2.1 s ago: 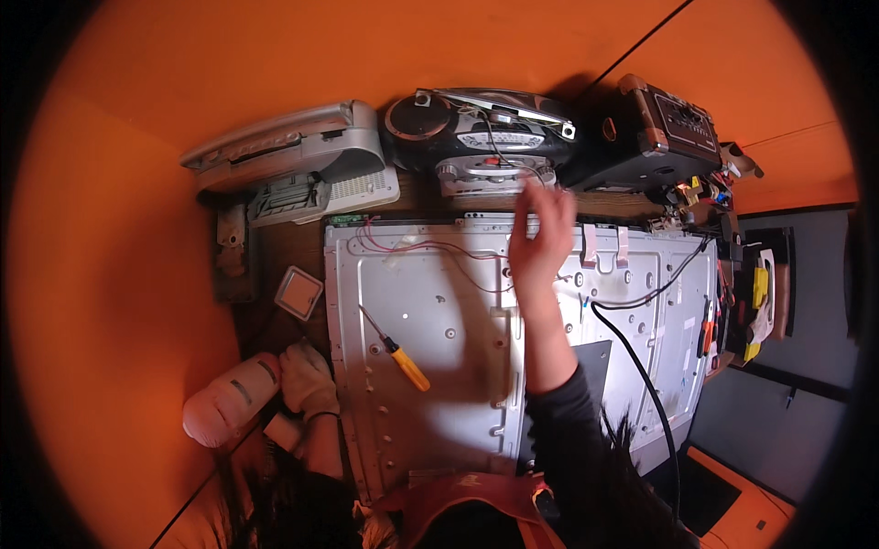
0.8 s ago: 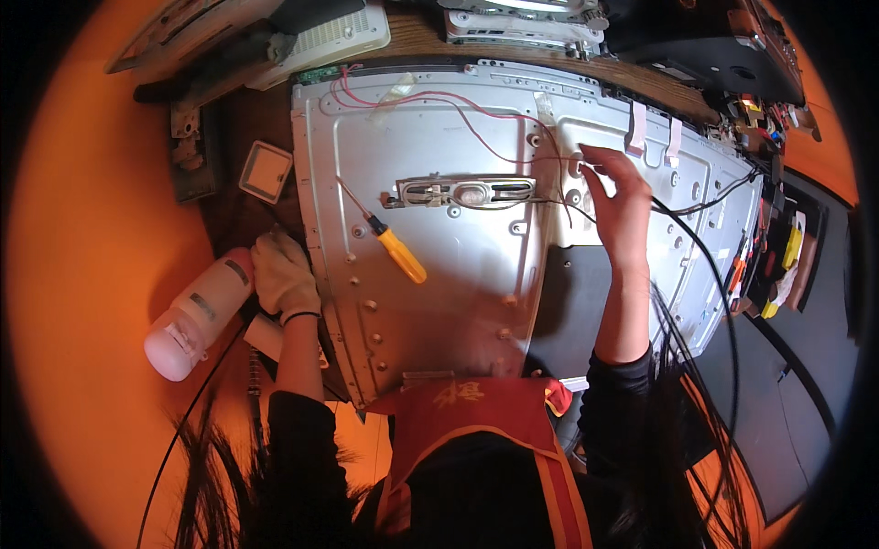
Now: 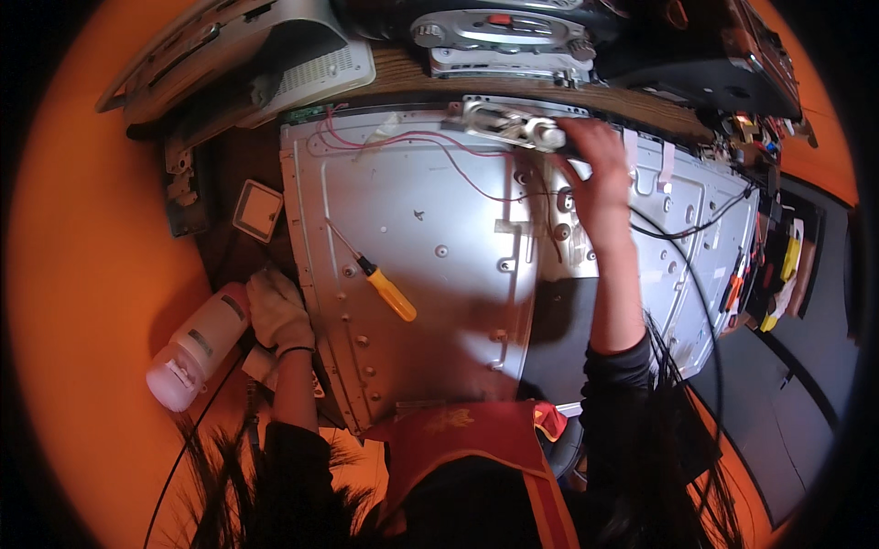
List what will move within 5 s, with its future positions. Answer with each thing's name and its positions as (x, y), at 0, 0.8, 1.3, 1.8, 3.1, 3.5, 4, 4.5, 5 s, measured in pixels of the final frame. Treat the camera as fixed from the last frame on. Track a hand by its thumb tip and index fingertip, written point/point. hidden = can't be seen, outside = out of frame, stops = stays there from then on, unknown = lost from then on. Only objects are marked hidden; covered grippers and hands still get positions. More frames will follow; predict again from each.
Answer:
long silver TV speaker with wire: (530, 129) (530, 127) (531, 217) (542, 378) (545, 515) (544, 500) (554, 420) (522, 434) (496, 458)
left hand: (274, 268)/(267, 275) (273, 270)/(266, 274) (275, 262)/(269, 268) (448, 437)/(427, 401) outside/(447, 514) (433, 525)/(433, 517) (518, 451)/(519, 429) (482, 444)/(484, 416) (397, 453)/(405, 424)
right hand: (549, 158)/(552, 121) (552, 148)/(548, 112) (565, 219)/(581, 210) (570, 352)/(583, 337) (602, 480)/(632, 493) (639, 442)/(625, 408) (572, 430)/(579, 412) (601, 445)/(606, 438) (601, 469)/(609, 451)

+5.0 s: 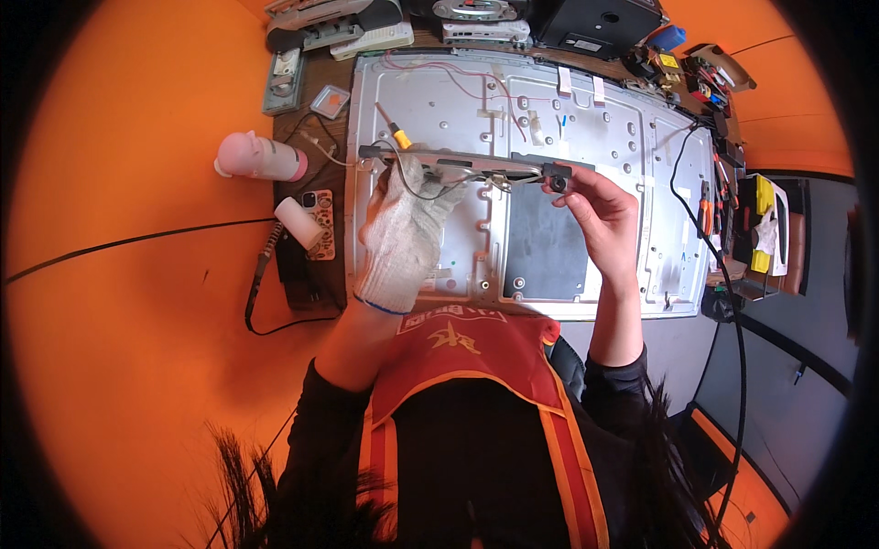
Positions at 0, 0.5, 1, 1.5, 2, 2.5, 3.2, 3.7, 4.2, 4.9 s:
long silver TV speaker with wire: (467, 166) (463, 168) (465, 178) (521, 116) (493, 61) (489, 60) (513, 62) (490, 63) stops
left hand: (396, 170)/(406, 149) (362, 171)/(405, 148) (451, 210)/(446, 179) (478, 200)/(481, 180) (449, 88)/(440, 73) (452, 73)/(442, 57) stops
right hand: (562, 194)/(557, 165) (547, 204)/(546, 178) (532, 188)/(509, 185) (518, 129)/(521, 108) (504, 71)/(494, 55) (505, 68)/(493, 53) (512, 56)/(496, 63) (507, 75)/(493, 59) stops

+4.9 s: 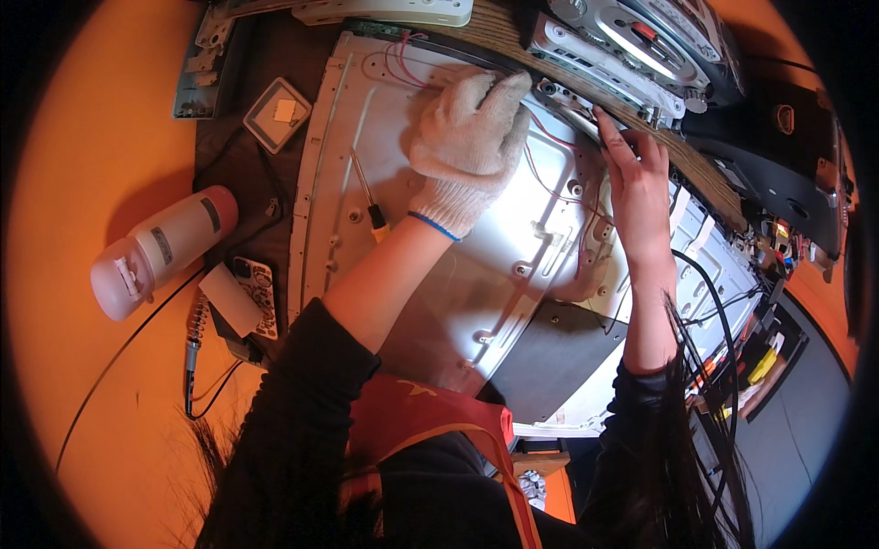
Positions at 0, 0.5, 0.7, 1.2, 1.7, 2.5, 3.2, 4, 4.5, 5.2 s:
long silver TV speaker with wire: (588, 121) (586, 118) (585, 119) (588, 122) (589, 117) (597, 137) (600, 133) stops
left hand: (522, 114)/(523, 84) (525, 113)/(528, 86) (525, 115)/(529, 85) (529, 119)/(535, 83) (529, 119)/(532, 86) (516, 115)/(522, 83) (518, 117)/(526, 82) (518, 115)/(524, 80) (531, 129)/(535, 80) (536, 133)/(560, 99)
right hand: (609, 155)/(594, 111) (606, 157)/(591, 109) (608, 157)/(591, 110) (607, 157)/(592, 109) (616, 151)/(594, 102) (641, 201)/(660, 193) (661, 186)/(667, 177) (658, 186)/(666, 173) (660, 177)/(659, 179) (658, 172)/(662, 168)

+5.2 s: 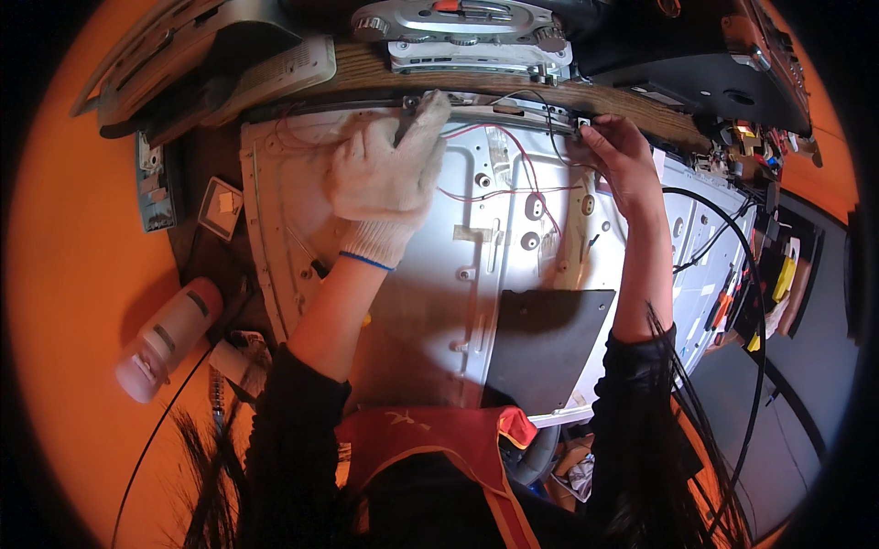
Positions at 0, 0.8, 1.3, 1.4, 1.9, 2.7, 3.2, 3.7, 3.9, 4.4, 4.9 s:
long silver TV speaker with wire: (497, 111) (521, 111) (487, 104) (489, 105) hidden hidden hidden (474, 109) (479, 113) stops
left hand: (433, 143)/(439, 102) (445, 153)/(458, 99) (466, 153)/(467, 125) (471, 150)/(467, 121) (472, 151)/(470, 127) (467, 156)/(467, 130) (451, 161)/(455, 133) (457, 163)/(461, 138) (459, 159)/(464, 129) (460, 157)/(468, 119) (461, 160)/(464, 125)
right hand: (582, 126)/(589, 121) (600, 125)/(606, 112) (269, 185)/(250, 180) (253, 194)/(239, 196) (261, 138)/(241, 147) (363, 168)/(345, 155) (394, 121)/(393, 108) (440, 94)/(440, 80) (440, 97)/(444, 87) (446, 93)/(442, 89) (438, 99)/(447, 99)

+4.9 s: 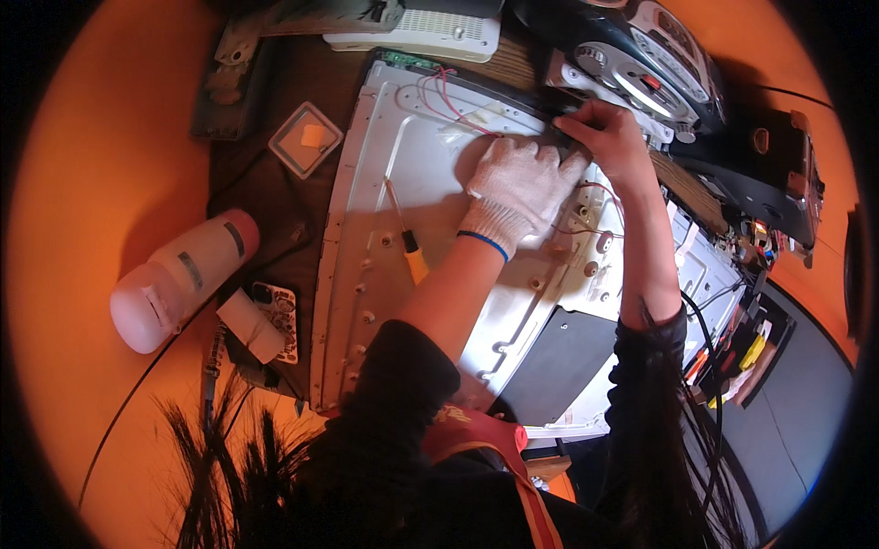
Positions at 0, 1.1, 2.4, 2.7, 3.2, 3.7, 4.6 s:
long silver TV speaker with wire: (591, 151) (626, 168) (617, 158) (605, 153) stops
yellow-handled screwdriver: (412, 250) (412, 250) (683, 146) (642, 133) (643, 131) (637, 127) (630, 116)
left hand: (557, 183)/(568, 154) (554, 181)/(563, 147) (557, 174)/(583, 129) (558, 169)/(579, 131) (557, 171)/(583, 128) stops
right hand: (559, 125)/(563, 127) (533, 170)/(510, 150) (665, 141)/(681, 130) (620, 130)/(641, 114) (621, 127)/(643, 115) (616, 121)/(636, 109) (605, 116)/(723, 109)

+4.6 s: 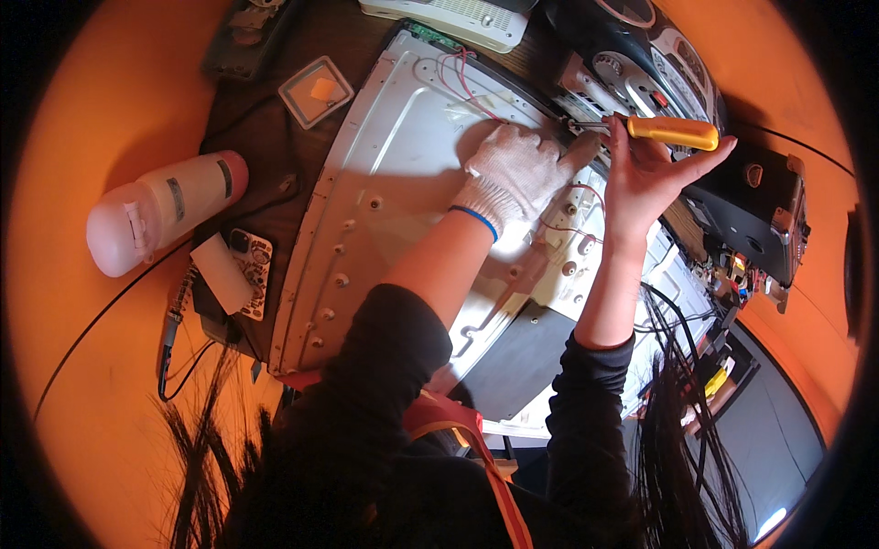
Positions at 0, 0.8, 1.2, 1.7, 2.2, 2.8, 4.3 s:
long silver TV speaker with wire: (602, 156) (607, 165) (611, 163) (614, 175) stops
yellow-handled screwdriver: (635, 126) (633, 117) (628, 125) (625, 129) (636, 153) (633, 146) (641, 147)
left hand: (556, 174)/(592, 132) (555, 170)/(587, 136) (556, 172)/(586, 139) (554, 190)/(585, 150) (555, 195)/(589, 159) (554, 195)/(587, 154) (562, 200)/(589, 160)
right hand: (610, 124)/(724, 138) (653, 113)/(717, 109) (648, 126)/(711, 124) (651, 154)/(713, 154) (679, 182)/(736, 197) (689, 188)/(742, 181) (683, 158)/(760, 185)

